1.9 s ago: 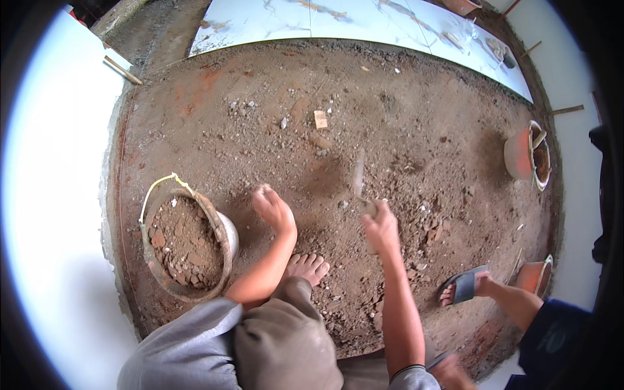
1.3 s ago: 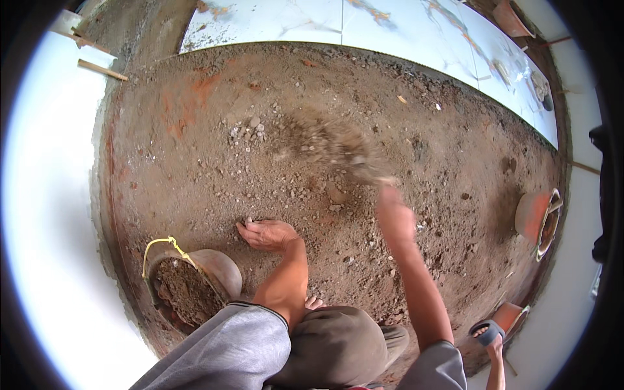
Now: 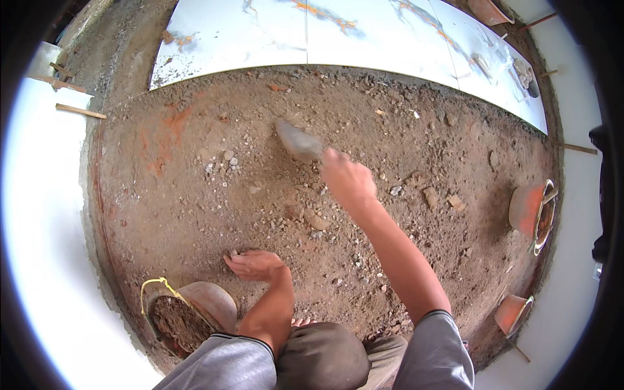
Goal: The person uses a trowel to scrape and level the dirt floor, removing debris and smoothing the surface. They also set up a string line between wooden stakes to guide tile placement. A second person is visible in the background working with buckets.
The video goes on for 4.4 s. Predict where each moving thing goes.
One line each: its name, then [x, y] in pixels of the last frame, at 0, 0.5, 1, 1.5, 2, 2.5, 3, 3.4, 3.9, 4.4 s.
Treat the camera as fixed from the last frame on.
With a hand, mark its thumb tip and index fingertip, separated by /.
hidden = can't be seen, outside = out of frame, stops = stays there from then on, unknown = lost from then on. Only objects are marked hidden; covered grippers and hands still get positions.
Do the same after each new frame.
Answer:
metal trowel with wooden handle: [302, 144] [287, 86] [277, 129] [394, 139] [420, 152] [446, 166] [419, 191] [465, 205] [524, 154] [512, 163]
left hand: [243, 253]/[232, 254] [244, 254]/[234, 254] [245, 255]/[234, 255] [241, 253]/[228, 255] [240, 248]/[229, 251] [240, 245]/[228, 247] [266, 208]/[251, 207] [342, 162]/[320, 165] [330, 172]/[307, 177] [330, 175]/[305, 183]
right hand: [336, 165]/[341, 157] [316, 115]/[315, 112] [298, 159]/[302, 150] [395, 151]/[395, 159] [415, 158]/[410, 164] [441, 181]/[442, 185] [406, 217]/[409, 220] [453, 222]/[452, 228] [517, 159]/[516, 167] [506, 165]/[503, 171]

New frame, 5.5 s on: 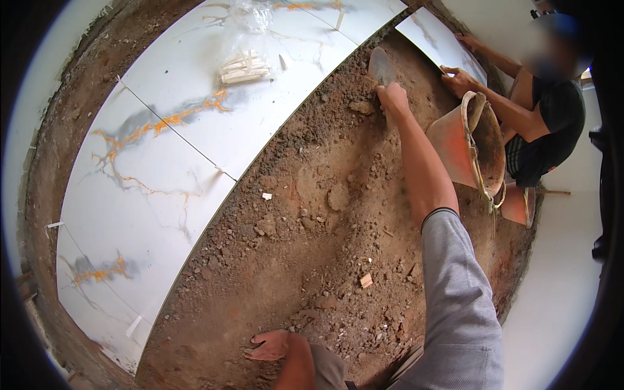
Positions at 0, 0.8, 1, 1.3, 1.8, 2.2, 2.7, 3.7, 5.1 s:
metal trowel with wooden handle: [381, 70] [368, 178] [389, 103] [379, 73] [358, 137] [396, 121] [389, 122] [351, 150] [352, 111]
left hand: [254, 335]/[251, 347] [249, 336]/[244, 347] [251, 337]/[247, 348] [256, 336]/[253, 346] [258, 336]/[255, 346] [261, 336]/[259, 345] [267, 336]/[265, 344] [256, 331]/[257, 339] [261, 326]/[258, 328]
right hand: [379, 87]/[384, 96] [368, 199]/[378, 200] [381, 127]/[388, 135] [367, 89]/[369, 98] [349, 155]/[357, 157] [389, 152]/[395, 158] [385, 150]/[388, 154] [339, 181]/[343, 186] [346, 141]/[351, 151]

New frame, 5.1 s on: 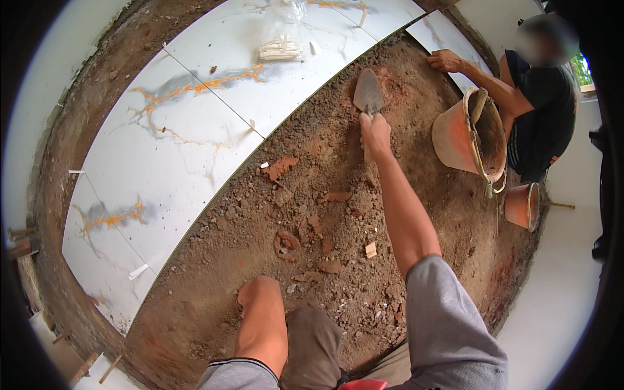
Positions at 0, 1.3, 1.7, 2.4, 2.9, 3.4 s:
metal trowel with wooden handle: [369, 96] [351, 129] [338, 193] [364, 126] [357, 166] [334, 112]
right hand: [361, 120]/[365, 131] [339, 155]/[347, 164] [331, 225]/[340, 229] [369, 148]/[371, 159] [352, 189]/[361, 196] [326, 135]/[328, 147]

